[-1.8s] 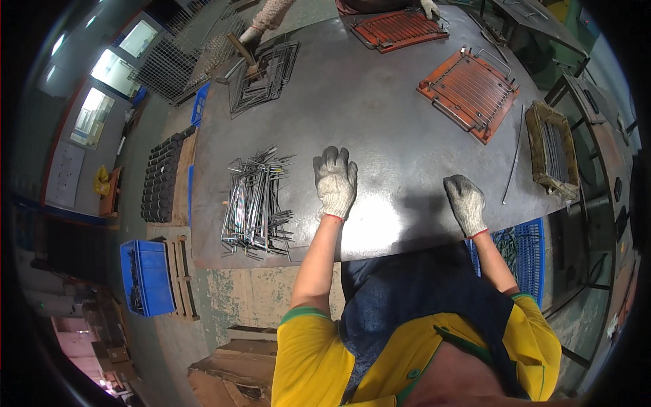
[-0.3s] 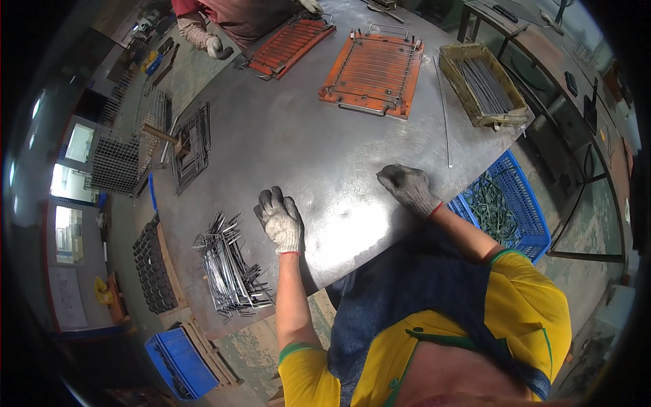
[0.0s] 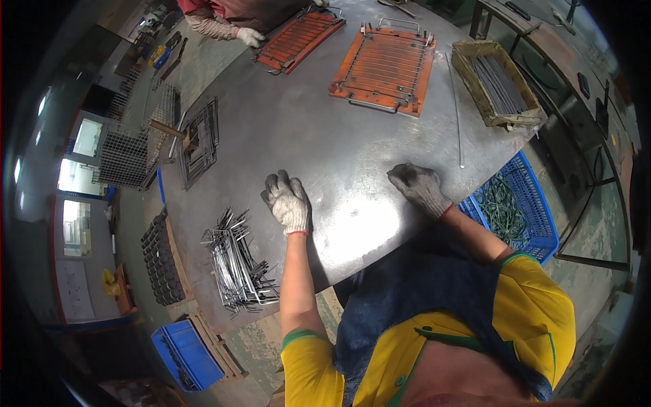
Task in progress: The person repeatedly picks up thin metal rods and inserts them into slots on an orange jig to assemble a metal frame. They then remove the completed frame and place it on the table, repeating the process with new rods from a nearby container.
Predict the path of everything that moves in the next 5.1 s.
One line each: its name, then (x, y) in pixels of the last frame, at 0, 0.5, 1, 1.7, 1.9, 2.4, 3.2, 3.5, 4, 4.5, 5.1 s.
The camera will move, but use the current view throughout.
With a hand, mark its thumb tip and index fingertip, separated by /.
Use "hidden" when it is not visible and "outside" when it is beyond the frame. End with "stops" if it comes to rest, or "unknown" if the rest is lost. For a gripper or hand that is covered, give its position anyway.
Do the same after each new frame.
red-orange jig with wide handles: (300, 40) (278, 103) (278, 128) (310, 183) (317, 178) (322, 178) (333, 175) stops
bundle of straight metal rods: hidden hidden hidden hidden (492, 86) (498, 69) (374, 174) (366, 201) (362, 198) (350, 190) (343, 158)
left hand: (295, 181)/(285, 173) (277, 146)/(265, 158) (281, 178)/(276, 182) (283, 241)/(256, 239) (286, 235)/(263, 230) (281, 235)/(261, 224) (373, 196)/(360, 174) (374, 215)/(371, 204) (368, 210)/(369, 193) (363, 187)/(369, 189) (338, 145)/(344, 151)
right hand: (390, 179)/(393, 174) (393, 182)/(394, 177) (414, 152)/(411, 138) (476, 86)/(475, 86) (491, 89)/(494, 90) (496, 74)/(497, 78) (390, 196)/(384, 196) (375, 220)/(369, 204) (374, 221)/(367, 212) (376, 220)/(370, 220) (357, 184)/(353, 181)

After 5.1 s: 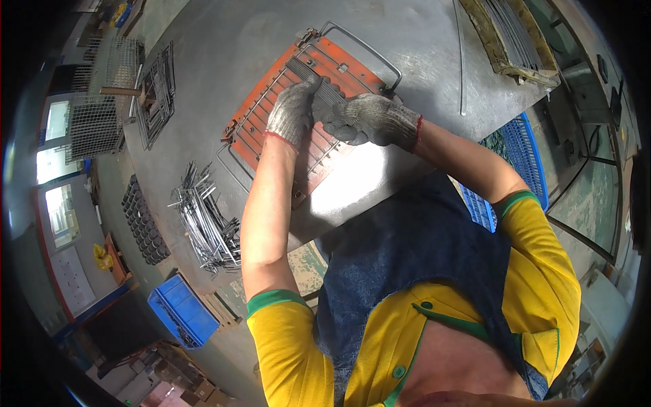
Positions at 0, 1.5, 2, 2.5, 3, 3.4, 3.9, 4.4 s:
bundle of straight metal rods: (318, 92) (300, 122) (301, 121) (304, 122) (316, 108) stops
bent metal wire: hidden hidden hidden hidden hidden hidden (196, 218) (321, 116)
left hand: (312, 77)/(319, 84) (321, 123)/(317, 99) (319, 116)/(306, 90) (287, 144)/(268, 120) (296, 150)/(280, 130) (217, 209)/(211, 218) (202, 211)/(199, 215) (300, 97)/(310, 96)
right hand: (335, 123)/(330, 118) (376, 61)/(377, 48) (378, 56)/(379, 50) (380, 54)/(378, 47) (394, 60)/(393, 51) (398, 62)/(396, 52) (396, 63)/(396, 53) (367, 143)/(359, 122)

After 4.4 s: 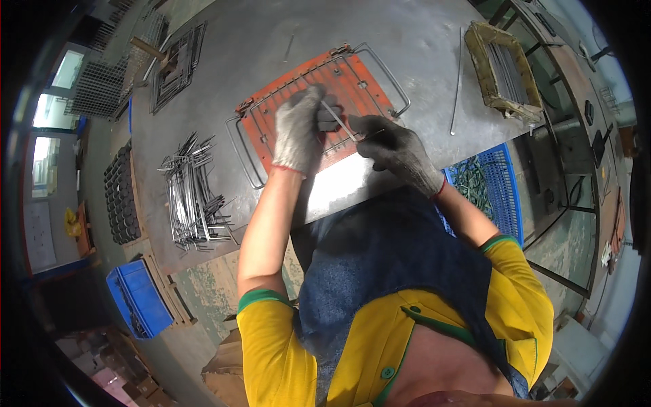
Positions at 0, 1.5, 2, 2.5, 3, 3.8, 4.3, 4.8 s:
bent metal wire: (330, 110) (358, 89) (358, 89) (358, 89) (358, 89) (358, 89) (358, 89) (370, 81)
bent metal wire: hidden hidden (190, 198) (183, 195) (274, 136) (265, 143) (267, 143) (272, 146)
left hand: (316, 89)/(324, 92) (208, 177)/(198, 182) (204, 192)/(199, 195) (187, 187)/(182, 190) (270, 126)/(278, 126) (284, 142)/(276, 129) (283, 138)/(277, 128) (264, 173)/(274, 183)
right hand: (366, 138)/(361, 122) (399, 103)/(399, 92) (405, 99)/(400, 90) (410, 98)/(409, 86) (311, 179)/(303, 161) (293, 187)/(288, 176) (290, 179)/(289, 166) (378, 170)/(376, 157)

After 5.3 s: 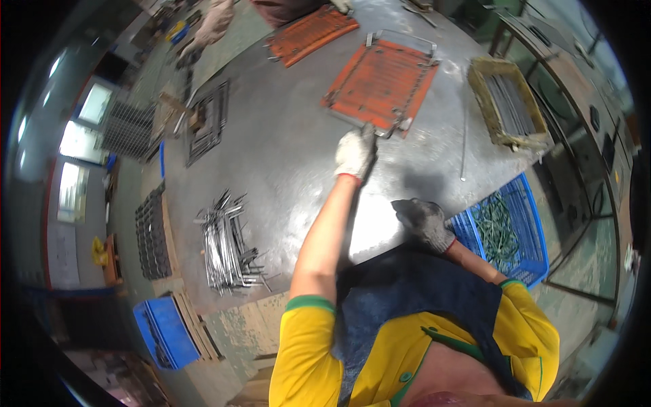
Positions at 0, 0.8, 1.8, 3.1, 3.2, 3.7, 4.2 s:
red-orange jig with wide handles: (382, 84) (407, 16) stops
orange jig with narrow handles: (310, 34) (310, 34) (310, 34) (299, 135) (314, 145) (322, 166) (323, 167)
bent metal wire: (363, 115) (363, 101) (363, 101) hidden hidden hidden hidden
left hand: (374, 130)/(370, 141) (310, 175)/(303, 167) (309, 167)/(299, 156) (272, 181)/(257, 179) (281, 196)/(259, 191) (277, 217)/(252, 206) (270, 206)/(248, 188)
right hand: (398, 216)/(397, 207) (379, 171)/(380, 166) (377, 171)/(379, 167) (449, 110)/(448, 98) (487, 94)/(490, 87) (490, 108)/(489, 105) (503, 96)/(502, 95)

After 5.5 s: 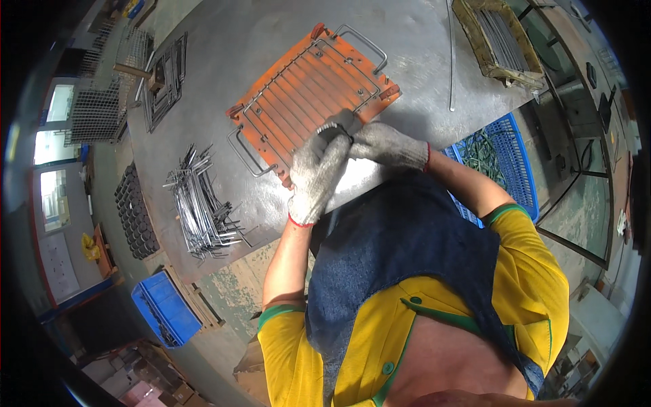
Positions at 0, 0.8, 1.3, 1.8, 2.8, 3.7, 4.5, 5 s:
bundle of straight metal rods: (338, 125) (326, 78) (335, 80) (338, 87) (309, 102) (306, 109) (306, 112) (310, 114)
left hand: (342, 141)/(345, 127) (323, 70)/(333, 73) (328, 69)/(316, 61) (345, 83)/(340, 61) (336, 106)/(324, 78) (296, 132)/(289, 106) (303, 130)/(287, 100) (286, 131)/(269, 111)
right hand: (344, 154)/(341, 147) (344, 124)/(337, 120) (344, 114)/(338, 110) (370, 66)/(370, 54) (375, 55)/(374, 49) (374, 55)/(374, 47) (376, 52)/(375, 46) (392, 61)/(392, 56)

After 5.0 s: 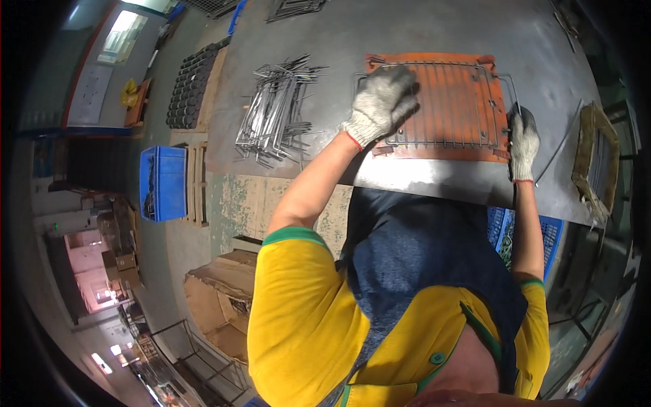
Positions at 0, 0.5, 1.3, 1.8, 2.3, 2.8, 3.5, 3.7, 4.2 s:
bent metal wire: hidden (270, 110) (450, 104) (495, 111) (499, 108) (489, 105) stops
bent metal wire: hidden hidden hidden hidden hidden hidden (271, 83) (329, 95) (394, 97)
left hand: (408, 102)/(403, 76) (291, 112)/(281, 111) (432, 76)/(437, 81) (488, 105)/(475, 105) (486, 106)/(480, 91) (467, 97)/(462, 79) (283, 99)/(277, 105) (327, 81)/(332, 85) (399, 96)/(401, 105)
right hand: (516, 113)/(517, 109) (516, 116)/(517, 112) (451, 155)/(458, 129) (488, 144)/(486, 140) (502, 141)/(514, 128) (510, 143)/(508, 131) (533, 141)/(531, 129) (455, 150)/(462, 121) (393, 157)/(392, 144)

